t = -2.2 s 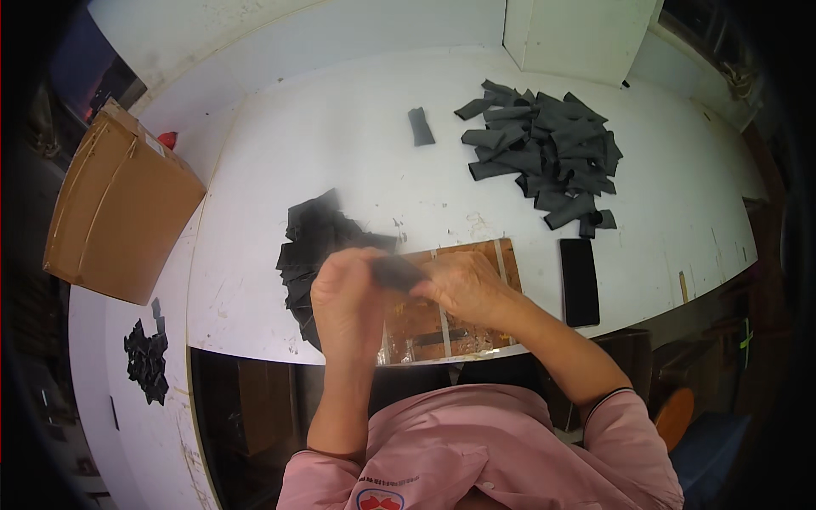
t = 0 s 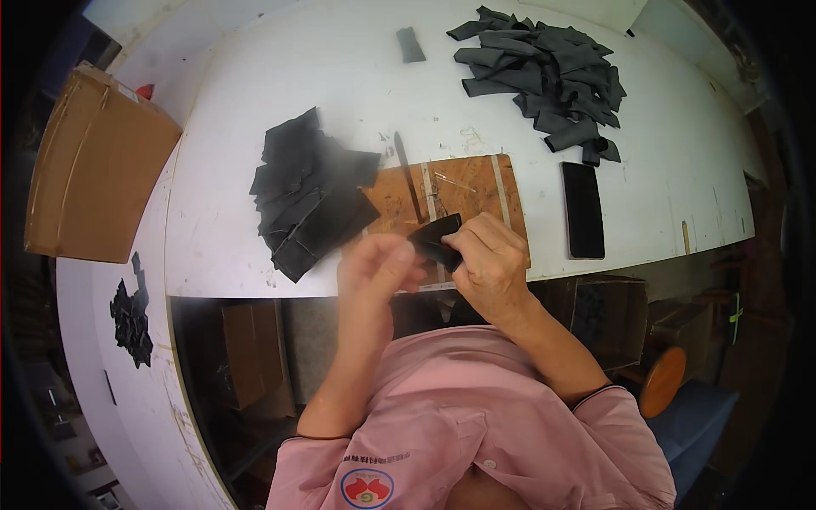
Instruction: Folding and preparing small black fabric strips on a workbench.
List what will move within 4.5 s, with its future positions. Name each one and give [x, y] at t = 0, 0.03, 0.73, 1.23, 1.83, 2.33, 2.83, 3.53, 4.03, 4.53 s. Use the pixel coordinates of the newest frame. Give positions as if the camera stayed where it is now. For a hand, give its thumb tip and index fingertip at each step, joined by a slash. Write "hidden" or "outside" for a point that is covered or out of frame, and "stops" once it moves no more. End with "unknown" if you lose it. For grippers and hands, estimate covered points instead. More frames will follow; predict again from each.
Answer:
black fabric sleeve: [436, 241] [437, 241] [424, 239] [418, 235] [443, 297] [407, 181] [404, 182] [369, 180] [434, 173] [432, 183]
left hand: [403, 248]/[408, 248] [405, 250]/[409, 250] [414, 254]/[411, 249] [410, 256]/[404, 231] [428, 313]/[434, 251] [372, 174]/[374, 152] [379, 178]/[401, 161] [353, 180]/[356, 166] [449, 190]/[438, 177] [420, 164]/[420, 147]
right hand: [458, 251]/[457, 245] [459, 251]/[457, 245] [431, 262]/[433, 252] [424, 250]/[427, 247] [439, 243]/[443, 253] [420, 145]/[428, 170] [417, 158]/[425, 182] [394, 198]/[415, 172] [414, 199]/[419, 190] [412, 204]/[412, 185]

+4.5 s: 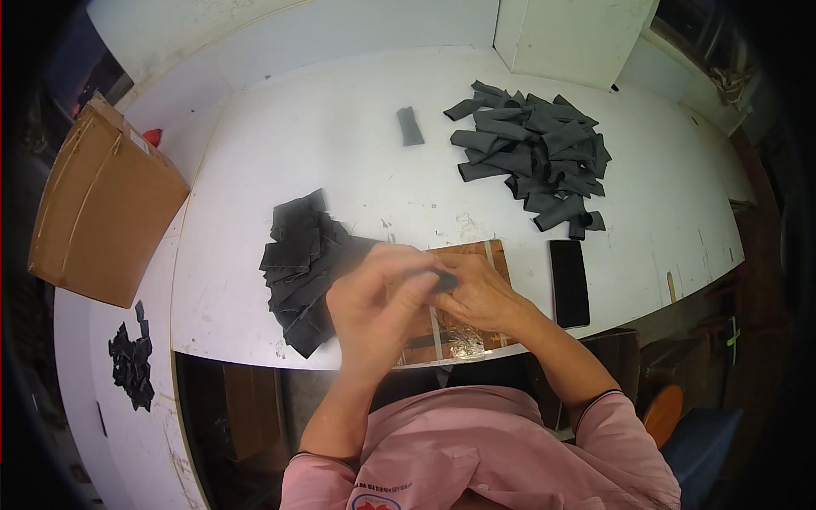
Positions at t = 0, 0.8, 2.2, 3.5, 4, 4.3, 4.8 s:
black fabric sleeve: [433, 279] [400, 284] [491, 207] stops
black fabric sleeve: hidden hidden [390, 319] [423, 338] [405, 319] [409, 331] [406, 343]
left hand: [425, 276]/[426, 260] [356, 269]/[368, 265] [354, 323]/[365, 315] [405, 338]/[406, 332] [408, 341]/[403, 337] [404, 347]/[396, 335] [398, 337]/[393, 327]
right hand: [415, 298]/[415, 278] [408, 302]/[432, 293] [402, 327]/[393, 322] [442, 349]/[453, 347] [427, 349]/[430, 341] [420, 343]/[422, 337] [419, 337]/[416, 344]

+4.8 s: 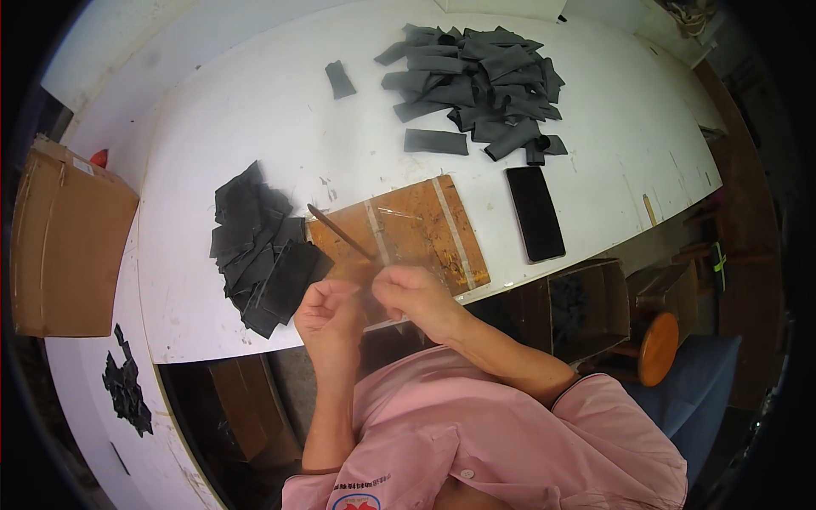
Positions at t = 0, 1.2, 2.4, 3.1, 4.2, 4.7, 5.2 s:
black fabric sleeve: [370, 303] [319, 218] [341, 221] [353, 213] [339, 229] [382, 64] [430, 97]
left hand: [351, 298]/[344, 287] [275, 220]/[302, 175] [315, 231]/[310, 217] [357, 220]/[360, 222] [301, 218]/[309, 205] [302, 247]/[288, 233] [293, 281]/[292, 274]
right hand: [372, 293]/[372, 302] [326, 195]/[337, 220] [336, 245]/[360, 222] [348, 249]/[361, 238] [342, 256]/[374, 243] [353, 119]/[365, 179] [373, 269]/[382, 274]

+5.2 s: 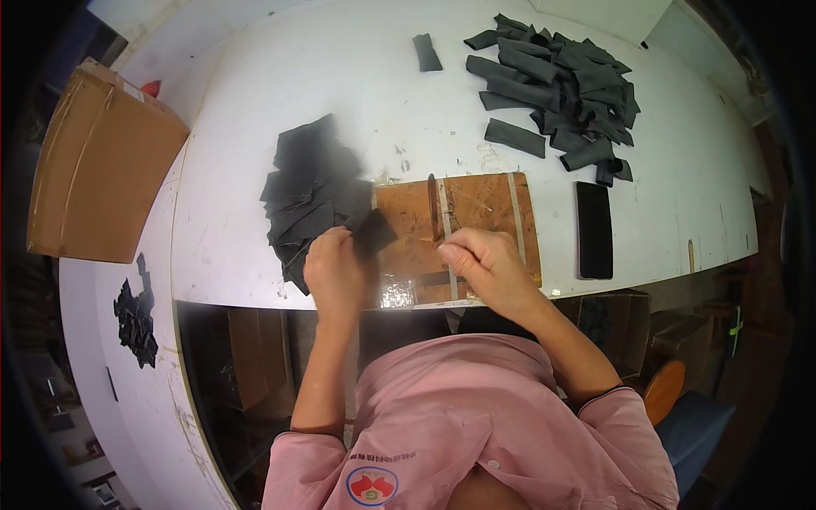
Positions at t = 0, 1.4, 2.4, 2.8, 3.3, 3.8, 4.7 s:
black fabric sleeve: [369, 237] [453, 266] [447, 263] [447, 261] [445, 261] [458, 272] [457, 262]
left hand: [350, 244]/[350, 236] [422, 259]/[428, 274] [420, 270]/[421, 275] [423, 271]/[425, 273] [421, 273]/[424, 273] [424, 278]/[433, 274] [429, 279]/[431, 281]
right hand: [444, 250]/[449, 256] [477, 278]/[484, 280] [473, 276]/[484, 278] [471, 273]/[480, 277] [469, 273]/[476, 274] [455, 280]/[466, 274] [471, 280]/[475, 276]

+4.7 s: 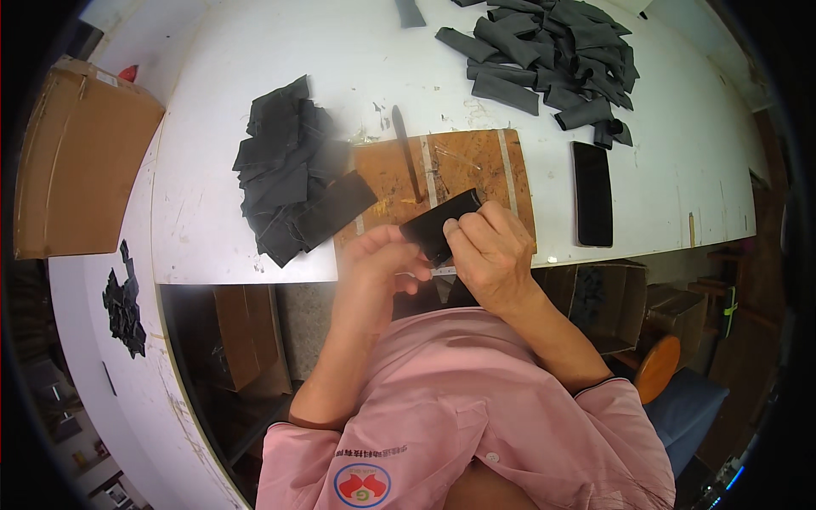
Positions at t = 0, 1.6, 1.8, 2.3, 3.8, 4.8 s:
black fabric sleeve: [440, 226] [425, 225] [442, 294] [417, 223] [400, 146] [419, 155]
left hand: [409, 245]/[412, 248] [405, 239]/[402, 224] [435, 305]/[447, 255] [394, 195]/[387, 186] [403, 143]/[399, 132] [432, 164]/[430, 151]
right hand: [457, 245]/[461, 240] [430, 237]/[432, 245] [450, 244]/[450, 254] [427, 193]/[435, 188] [410, 176]/[424, 155] [412, 186]/[408, 165]

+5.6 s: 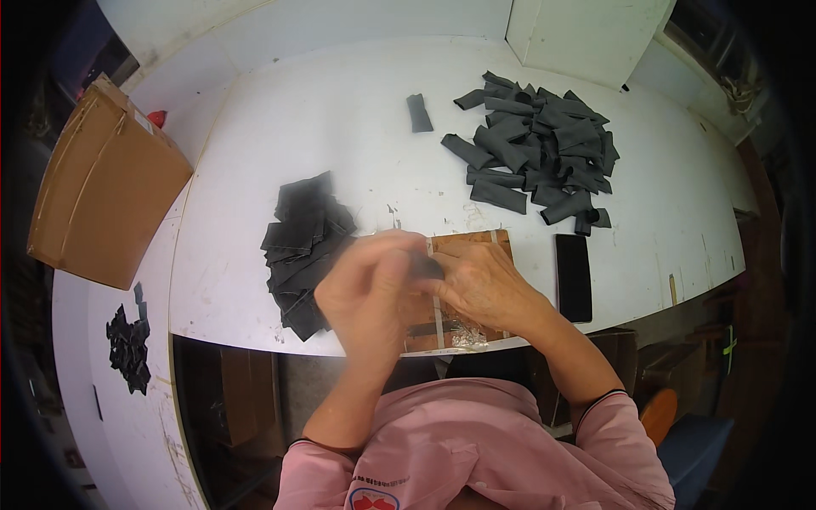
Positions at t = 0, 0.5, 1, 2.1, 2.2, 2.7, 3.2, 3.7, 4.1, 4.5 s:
black fabric sleeve: [425, 266] [395, 256] [400, 258] hidden hidden hidden hidden hidden hidden hidden
black fabric sleeve: [378, 285] [378, 285] [378, 285] [443, 337] [449, 337] [437, 341] [435, 291] [429, 316] [427, 354] [431, 335]
left hand: [396, 253]/[399, 242] [348, 241]/[361, 244] [364, 247]/[374, 246] [414, 330]/[407, 318] [402, 321]/[407, 306] [426, 332]/[424, 333] [417, 319]/[413, 314] [416, 327]/[412, 311] [411, 360]/[421, 322] [418, 331]/[411, 313]
right hand: [416, 286]/[437, 273] [408, 285]/[437, 275] [408, 281]/[433, 276] [446, 322]/[446, 321] [455, 324]/[453, 322] [453, 327]/[457, 317] [436, 318]/[440, 311] [437, 322]/[435, 336] [438, 328]/[431, 336] [437, 321]/[440, 317]

